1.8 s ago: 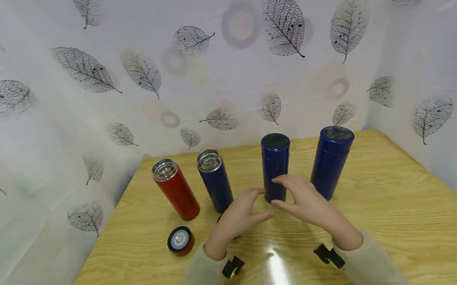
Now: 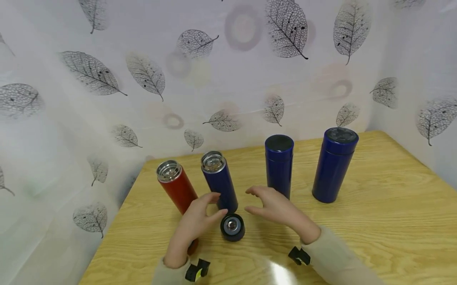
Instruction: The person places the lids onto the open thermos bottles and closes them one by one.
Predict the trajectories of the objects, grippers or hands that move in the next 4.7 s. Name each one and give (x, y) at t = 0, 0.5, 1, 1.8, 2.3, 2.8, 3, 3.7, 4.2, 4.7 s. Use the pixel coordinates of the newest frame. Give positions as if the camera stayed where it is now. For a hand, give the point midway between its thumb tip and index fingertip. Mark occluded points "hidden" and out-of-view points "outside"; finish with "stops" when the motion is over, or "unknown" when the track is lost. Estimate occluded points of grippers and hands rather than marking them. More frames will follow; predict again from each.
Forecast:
slim dark blue thermos bottle: (221, 184) (221, 184) (221, 184) (221, 184) (221, 184) (219, 183) (220, 184) (230, 195) (237, 200) (238, 204)
blue thermos lid: (232, 227) (232, 227) (232, 227) (230, 227) (229, 228) (234, 219) (238, 210) (254, 177) (260, 174) (253, 170)
left hand: (224, 202) (219, 200) (218, 201) (212, 189) (207, 175) (211, 172) (212, 172) (224, 180) (233, 189) (234, 192)
right hand: (245, 200) (232, 200) (230, 215) (231, 227) (231, 229) (236, 218) (238, 209) (252, 178) (255, 172) (250, 170)

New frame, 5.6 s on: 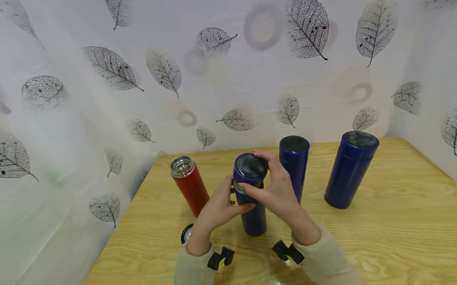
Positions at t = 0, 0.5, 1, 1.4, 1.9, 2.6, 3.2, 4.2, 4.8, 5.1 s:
right hand: (247, 171) (242, 174) (246, 172) (247, 171) (249, 172) (246, 172) (244, 173) (251, 162) (245, 174) (246, 171)

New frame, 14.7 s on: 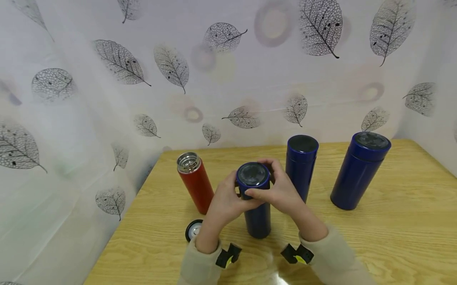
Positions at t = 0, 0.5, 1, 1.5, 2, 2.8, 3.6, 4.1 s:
slim dark blue thermos bottle: (257, 213) (256, 213) (257, 214) (256, 215) (256, 216) (256, 216) (251, 201) (248, 184)
blue thermos lid: (253, 177) (252, 177) (252, 177) (252, 178) (252, 179) (252, 180) (246, 167) (244, 152)
left hand: (257, 185) (254, 184) (254, 186) (255, 186) (258, 186) (257, 187) (250, 174) (249, 161)
right hand: (252, 176) (253, 173) (248, 177) (251, 175) (249, 177) (248, 177) (256, 168) (263, 168)

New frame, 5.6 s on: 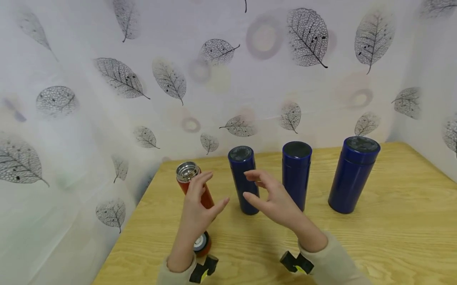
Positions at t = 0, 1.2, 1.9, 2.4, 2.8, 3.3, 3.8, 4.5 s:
red thermos lid: (201, 243) (201, 243) (201, 243) (190, 245) (192, 247) (207, 245) (228, 234) (266, 199)
left hand: (219, 184) (155, 187) (154, 188) (159, 187) (166, 185) (175, 182) (179, 175) (189, 179)
right hand: (245, 184) (186, 218) (183, 243) (188, 254) (192, 256) (209, 249) (227, 238) (262, 200)

